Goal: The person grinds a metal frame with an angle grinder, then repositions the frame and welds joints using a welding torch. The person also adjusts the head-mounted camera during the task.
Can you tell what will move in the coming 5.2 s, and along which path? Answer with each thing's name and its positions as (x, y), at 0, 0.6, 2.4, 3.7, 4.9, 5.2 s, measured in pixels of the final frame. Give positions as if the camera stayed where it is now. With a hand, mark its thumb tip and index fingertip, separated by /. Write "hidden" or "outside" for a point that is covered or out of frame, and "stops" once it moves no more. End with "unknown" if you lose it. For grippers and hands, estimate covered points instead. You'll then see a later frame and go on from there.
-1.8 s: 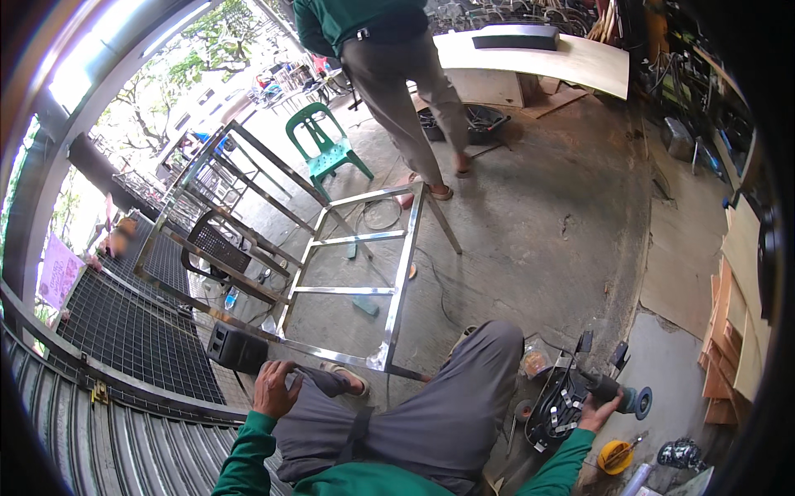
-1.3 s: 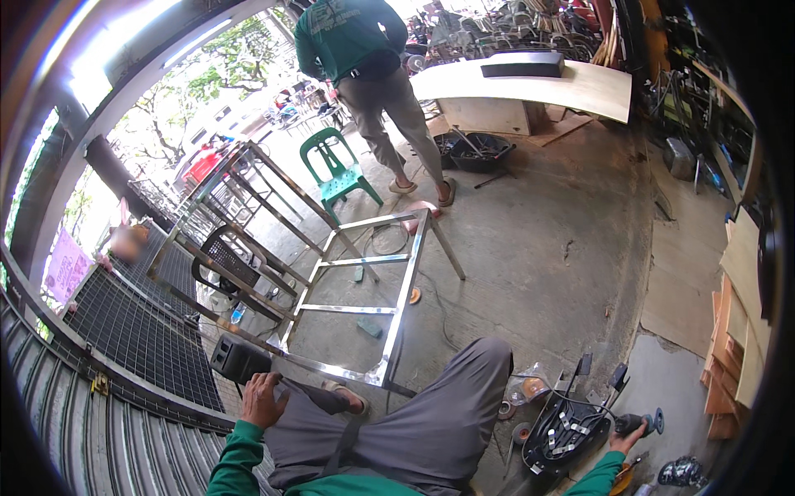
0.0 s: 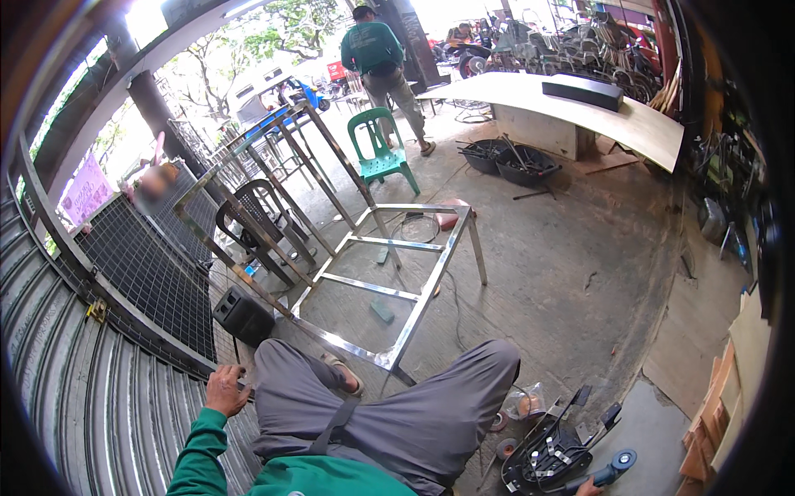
left hand: (250, 387)/(243, 371) (236, 412)/(225, 400) (262, 458)/(281, 462) (248, 403)/(247, 408) (251, 365)/(248, 370) (251, 358)/(249, 365)
right hand: (605, 460)/(604, 472) (594, 474)/(596, 490) (523, 353)/(535, 343) outside (232, 353)/(251, 348) (233, 352)/(253, 352)

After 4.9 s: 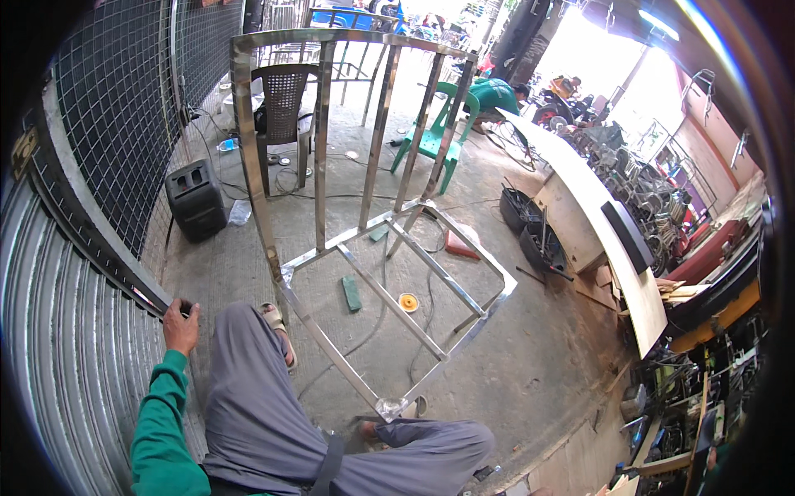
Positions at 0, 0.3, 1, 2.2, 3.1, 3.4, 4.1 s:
stainless steel chair frame: (360, 232) (360, 232) (360, 232) (360, 232) (350, 233) (358, 229) (343, 216)
left hand: (195, 306)/(187, 309) (199, 298)/(191, 302) (187, 287)/(180, 292) (199, 171)/(183, 161) (242, 18)/outside (234, 17)/outside (287, 337)/(324, 315)
right hand: outside outside outside (502, 371)/(498, 374) (444, 343)/(442, 354) (447, 336)/(440, 343) (427, 301)/(434, 305)

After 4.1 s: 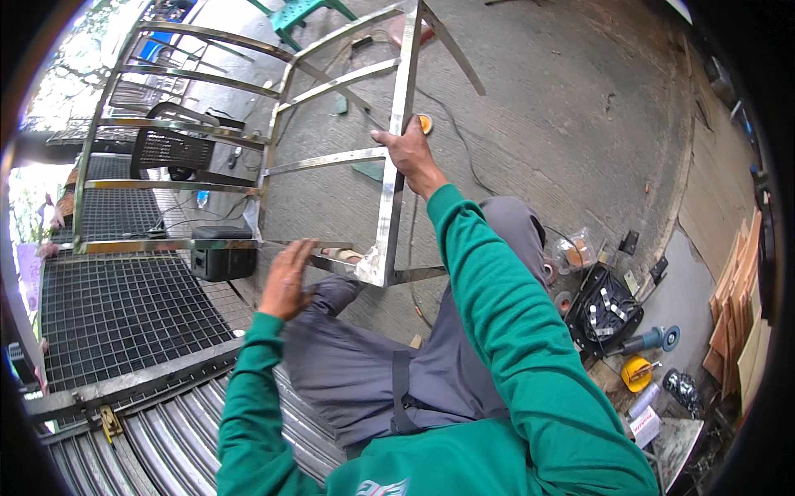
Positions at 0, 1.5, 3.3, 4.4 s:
stainless steel chair frame: (270, 149) (245, 160) (283, 126) (256, 124)
left hand: (313, 286)/(313, 243) (268, 244)/(265, 236) (359, 258)/(345, 229) (89, 166)/(87, 177)
right hand: (372, 134)/(394, 123) (402, 267)/(399, 256) (492, 156)/(486, 153) (442, 92)/(453, 99)

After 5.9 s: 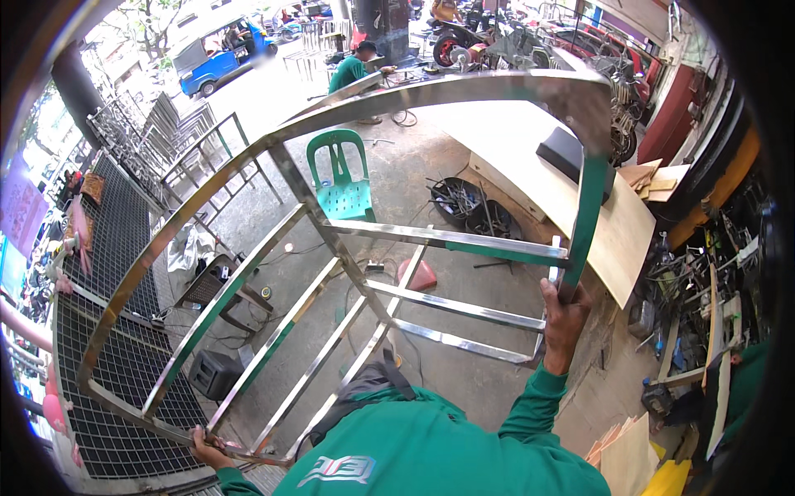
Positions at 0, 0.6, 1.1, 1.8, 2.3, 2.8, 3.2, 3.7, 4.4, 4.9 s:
stainless steel chair frame: (360, 285) (340, 153) (360, 109) (365, 90) (328, 85) (300, 85) (279, 79) (259, 89) (264, 107) (264, 107)
left hand: (194, 426)/(200, 432) (225, 289)/(224, 295) (270, 208)/(270, 216) (299, 168)/(307, 171) (289, 142)/(296, 144) (304, 113)/(310, 115) (298, 81)/(302, 84) (231, 76)/(227, 80) (234, 92)/(228, 94) (232, 98)/(227, 99)
right hand: (546, 282)/(552, 293) (474, 124)/(482, 130) (461, 85)/(465, 87) (425, 49)/(431, 50) (374, 42)/(377, 42) (326, 47)/(327, 48) (306, 55)/(309, 55) (300, 80)/(302, 81) (295, 101)/(298, 103) (335, 113)/(337, 116)

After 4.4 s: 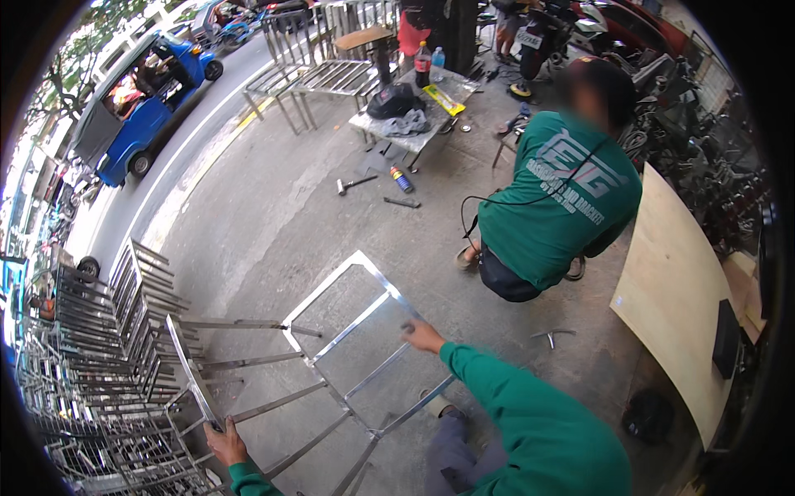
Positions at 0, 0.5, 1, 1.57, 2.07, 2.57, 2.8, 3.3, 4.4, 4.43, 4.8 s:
stainless steel chair frame: (323, 378) (310, 391) stops
left hand: (228, 419)/(212, 422) (226, 405)/(212, 409) (550, 325)/(545, 311) (663, 338)/(658, 338) (691, 389)/(688, 387) (684, 443)/(681, 443) (686, 456)/(685, 452) outside unknown
right hand: (404, 337)/(405, 328) (562, 418)/(563, 420) (587, 455)/(581, 457) outside (588, 491)/(586, 490) outside unknown

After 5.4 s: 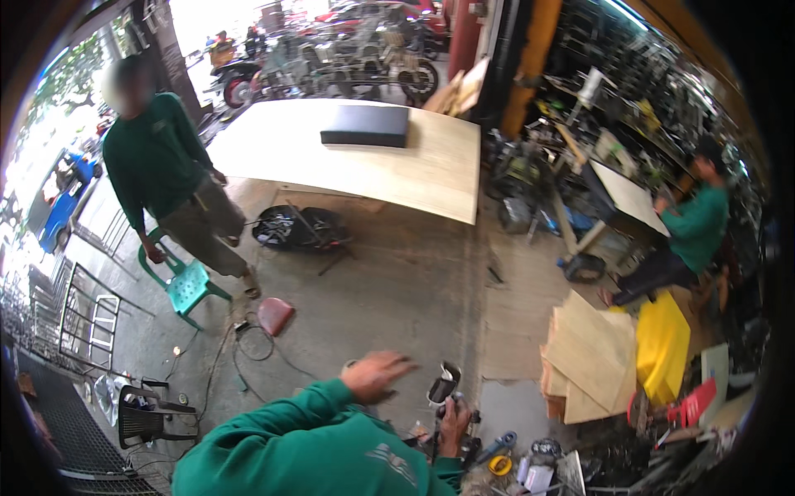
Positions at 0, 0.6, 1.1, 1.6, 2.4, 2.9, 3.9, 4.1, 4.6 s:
white-framed sunglasses: (443, 386) (319, 261) (336, 179) (303, 162) (268, 170) (234, 197) (210, 167) (206, 165) (211, 150)
left hand: (393, 393)/(416, 366) (311, 281)/(317, 243) (337, 189)/(328, 176) (303, 174)/(294, 153) (236, 183)/(227, 174) (239, 200)/(229, 189) (196, 172)/(193, 179) (187, 170)/(184, 181) (196, 153)/(196, 157)
right hand: (448, 400)/(444, 405) (326, 260)/(327, 262) (341, 174)/(341, 177) (311, 168)/(305, 164) (275, 173)/(275, 171) (238, 196)/(235, 196) (199, 163)/(200, 166) (201, 157)/(203, 160) (219, 141)/(221, 145)

